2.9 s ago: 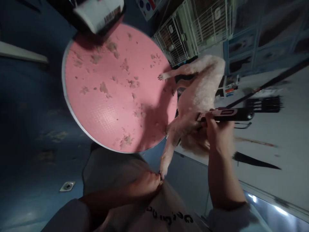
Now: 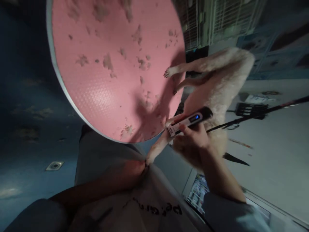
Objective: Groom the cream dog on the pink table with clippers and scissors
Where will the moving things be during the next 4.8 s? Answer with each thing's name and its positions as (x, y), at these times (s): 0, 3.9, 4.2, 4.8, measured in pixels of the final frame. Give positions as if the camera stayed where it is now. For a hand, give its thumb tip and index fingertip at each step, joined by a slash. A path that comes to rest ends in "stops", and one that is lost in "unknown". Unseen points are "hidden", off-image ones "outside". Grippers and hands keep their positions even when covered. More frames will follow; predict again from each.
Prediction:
black and white electric clippers: (189, 121) hidden (192, 163) (212, 135)
cream dog: hidden hidden (210, 119) (216, 107)

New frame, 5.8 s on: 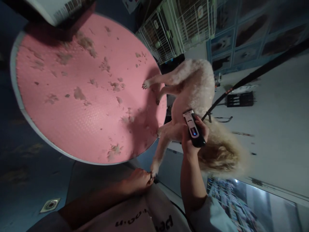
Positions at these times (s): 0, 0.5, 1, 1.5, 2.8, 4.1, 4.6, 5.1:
black and white electric clippers: (194, 128) (186, 108) hidden hidden (167, 124) (198, 150) (174, 192) (187, 169)
cream dog: (199, 104) (202, 108) (204, 109) (191, 114) (197, 119) (191, 120) (217, 130) hidden
left hand: (152, 178)/(148, 182) (151, 179)/(150, 182) (151, 178)/(149, 180) (152, 178)/(149, 181) (152, 178)/(148, 181) (144, 149)/(137, 152) (203, 153)/(194, 148) unknown
right hand: (187, 130)/(198, 127) (180, 106)/(187, 101) unknown

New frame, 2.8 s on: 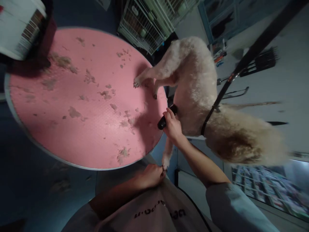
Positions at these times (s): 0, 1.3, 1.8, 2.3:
black and white electric clippers: (167, 117) (201, 139) (189, 182) (200, 158)
cream dog: (200, 103) (194, 106) (222, 113) hidden
left hand: (165, 173)/(162, 175) (150, 147)/(146, 151) (211, 140)/(200, 136) unknown
right hand: (167, 126)/(164, 118) (188, 141)/(193, 133) (195, 182)/(192, 175) (203, 159)/(197, 154)

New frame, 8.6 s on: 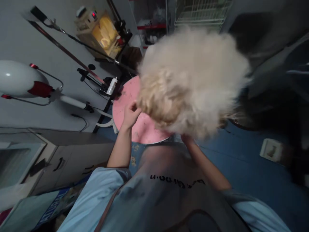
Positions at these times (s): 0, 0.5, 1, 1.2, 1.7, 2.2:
black and white electric clippers: hidden (168, 133) (142, 113) (138, 113) (133, 97) (138, 95)
black grooming leash: (94, 50) (94, 50) (89, 32) (89, 32) (80, 26) (81, 20)
left hand: (146, 108)/(144, 103) (149, 93)/(151, 95) (166, 55)/(159, 63) (166, 50)/(156, 62) (146, 31)/(141, 55) (150, 23)/(144, 52)

